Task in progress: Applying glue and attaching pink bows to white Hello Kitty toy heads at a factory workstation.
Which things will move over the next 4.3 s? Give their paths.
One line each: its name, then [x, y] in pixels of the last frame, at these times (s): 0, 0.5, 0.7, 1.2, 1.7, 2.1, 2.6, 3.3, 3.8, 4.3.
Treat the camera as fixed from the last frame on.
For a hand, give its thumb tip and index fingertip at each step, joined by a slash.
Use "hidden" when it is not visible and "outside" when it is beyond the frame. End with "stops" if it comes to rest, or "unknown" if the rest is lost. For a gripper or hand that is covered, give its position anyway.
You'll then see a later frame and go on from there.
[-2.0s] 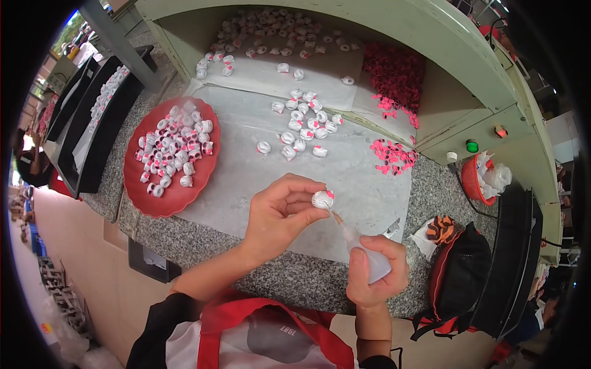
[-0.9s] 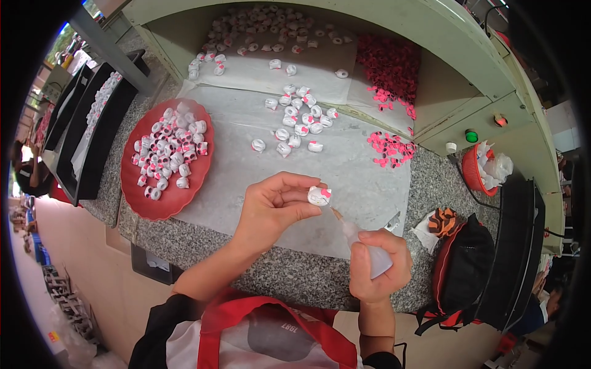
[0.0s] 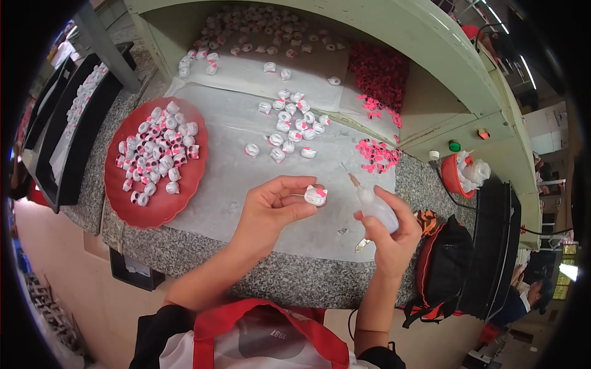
translucent glue bottle: [377, 210] [369, 251] [371, 253] [391, 176] [379, 216] [362, 234] [361, 233] [365, 233] [366, 222] [360, 220]
white Hello Kitty head: [315, 195] [319, 198] [319, 196] [320, 202] [319, 202] [326, 214] [328, 215] [332, 214] hidden hidden
white Hello Kitty head: [251, 149] [251, 149] [251, 149] [251, 149] [251, 149] [251, 149] [251, 149] [251, 149] [251, 149] [305, 191]
small pink and black toy piece: hidden hidden hidden hidden [367, 195] [328, 222] [329, 223] [332, 213] hidden hidden
left hand: [310, 210]/[312, 180] [314, 214]/[316, 183] [314, 212]/[316, 181] [314, 216]/[318, 188] [315, 214]/[318, 188] [318, 222]/[329, 202] [320, 221]/[329, 205] [325, 220]/[328, 199] [229, 173]/[229, 153] [306, 200]/[310, 174]
right hand: [366, 216]/[379, 193] [358, 242]/[366, 231] [357, 242]/[367, 234] [378, 175]/[385, 165] [367, 202]/[361, 195] [334, 231]/[339, 224] [333, 225]/[342, 214] [335, 224]/[345, 208] [337, 214]/[341, 208] [347, 221]/[364, 201]

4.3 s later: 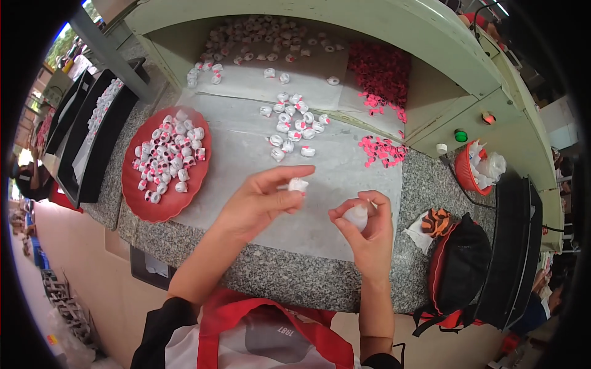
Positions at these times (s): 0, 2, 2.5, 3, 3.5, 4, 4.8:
translucent glue bottle: [356, 216] [370, 259] [373, 258] [391, 170] [377, 209] [352, 218] [340, 226]
white Hello Kitty head: [297, 186] [319, 201] [319, 199] [307, 206] [302, 200] [311, 204] [308, 205]
small pink and black toy piece: hidden hidden hidden hidden [338, 201] [312, 211] [312, 210]
left hand: [298, 195]/[304, 170] [313, 215]/[319, 190] [313, 215]/[318, 188] [302, 219]/[308, 192] [303, 211]/[306, 188] [303, 217]/[310, 195] [300, 205]/[306, 188]
right hand: [343, 217]/[360, 196] [355, 248]/[370, 239] [357, 246]/[371, 238] [377, 168]/[384, 162] [346, 203]/[348, 194] [317, 215]/[327, 208] [316, 212]/[321, 200]

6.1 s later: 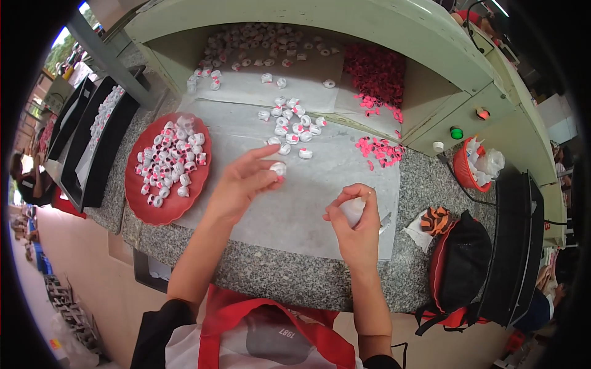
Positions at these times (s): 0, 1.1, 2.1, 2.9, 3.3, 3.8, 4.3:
translucent glue bottle: [353, 211] [350, 248] [354, 247] [390, 162] [375, 190] [350, 211] [354, 213]
white Hello Kitty head: [278, 170] [302, 196] [300, 195] [305, 200] [302, 195] [310, 203] [320, 200]
small pink and black toy piece: hidden hidden hidden hidden [357, 183] [310, 210] hidden
left hand: [277, 174]/[279, 154] [299, 209]/[297, 183] [297, 208]/[297, 182] [302, 213]/[302, 187] [302, 207]/[301, 182] [304, 213]/[310, 190] [312, 210]/[319, 191]
right hand: [330, 206]/[343, 188] [333, 237]/[347, 225] [338, 236]/[350, 225] [378, 168]/[387, 162] [357, 189]/[360, 184] [318, 211]/[323, 207] [323, 210]/[327, 198]

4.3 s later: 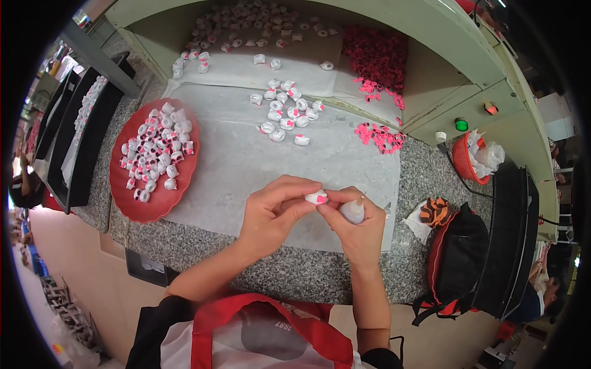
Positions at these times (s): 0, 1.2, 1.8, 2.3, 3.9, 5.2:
translucent glue bottle: [353, 211] [326, 218] [349, 208] [362, 262] [358, 257] [431, 238]
white Hello Kitty head: [316, 197] [265, 205] hidden hidden hidden hidden
white Hello Kitty head: [277, 135] [277, 135] [267, 142] [300, 195] stops
left hand: [307, 208]/[315, 188] [254, 208]/[255, 192] [271, 149]/[269, 135] [294, 209]/[295, 181] [293, 213]/[294, 183] [297, 207]/[306, 183]
right hand: [319, 208]/[324, 194] [303, 210]/[306, 212] [326, 205]/[333, 192] [340, 254]/[366, 232] [338, 247]/[355, 235] [422, 233]/[431, 226]

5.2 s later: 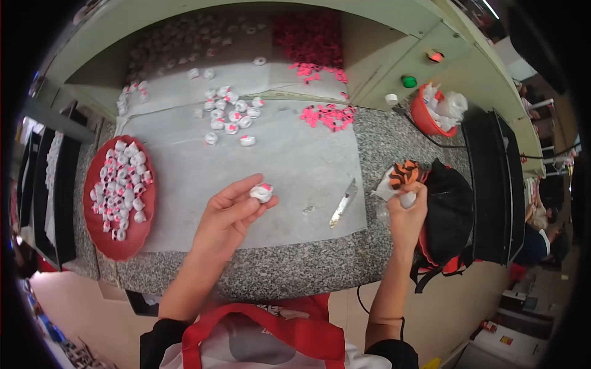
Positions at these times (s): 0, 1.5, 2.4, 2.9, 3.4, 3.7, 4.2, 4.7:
translucent glue bottle: [407, 199] [336, 135] [326, 171] [315, 196] [308, 199] [305, 204] stops
white Hello Kitty head: [261, 193] [252, 184] [242, 174] [266, 192] stops
small pink and black toy piece: hidden hidden [300, 170] [270, 199] [270, 199] [271, 195] [262, 194] hidden
orange and black cloth: [405, 174] [406, 160] stops
left hand: [254, 201]/[260, 176] [249, 197]/[246, 173] [242, 187]/[235, 161] [262, 204]/[264, 182] [263, 202]/[266, 184] [255, 194]/[256, 176] [262, 206]/[266, 187] [256, 206]/[257, 180]
right hand: [396, 197]/[403, 187] [326, 134]/[326, 125] [307, 174]/[310, 168] [279, 200]/[285, 193] [272, 200]/[277, 188] [273, 198]/[279, 184] [273, 207]/[274, 193] [276, 202]/[271, 184]

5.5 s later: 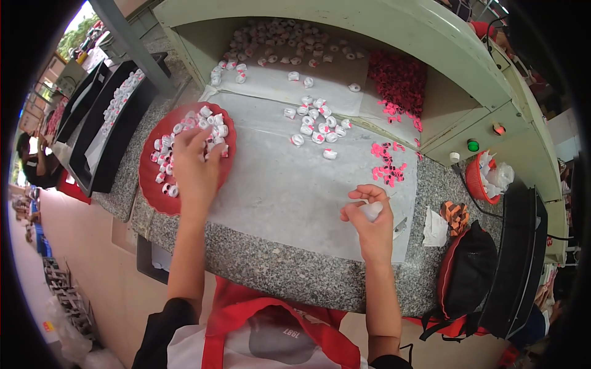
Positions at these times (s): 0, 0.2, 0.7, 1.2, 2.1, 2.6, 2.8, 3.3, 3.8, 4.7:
translucent glue bottle: [371, 210] [363, 213] [390, 228] [377, 253] [374, 250] [376, 250] [378, 250] [412, 209] [386, 191] [367, 227]
white Hello Kitty head: [296, 139] [305, 153] [333, 199] [328, 197] [328, 198] [328, 199] [327, 196] [323, 193] [325, 193] [335, 200]
small pink and black toy piece: hidden hidden hidden hidden hidden hidden hidden hidden [371, 182] [338, 210]
left hand: [215, 144]/[208, 129] [294, 141]/[289, 128] [326, 209]/[334, 187] [326, 212]/[333, 189] [323, 211]/[327, 186] [324, 214]/[327, 187] [322, 213]/[325, 185] [322, 208]/[324, 182] [324, 206]/[326, 182] [328, 213]/[336, 193]
right hand: [351, 203]/[360, 188] [345, 212]/[356, 190] [378, 228]/[390, 206] [364, 247]/[374, 234] [359, 238]/[374, 229] [363, 237]/[375, 229] [363, 237]/[376, 229] [411, 208]/[408, 201] [375, 188]/[381, 185] [344, 214]/[351, 209]

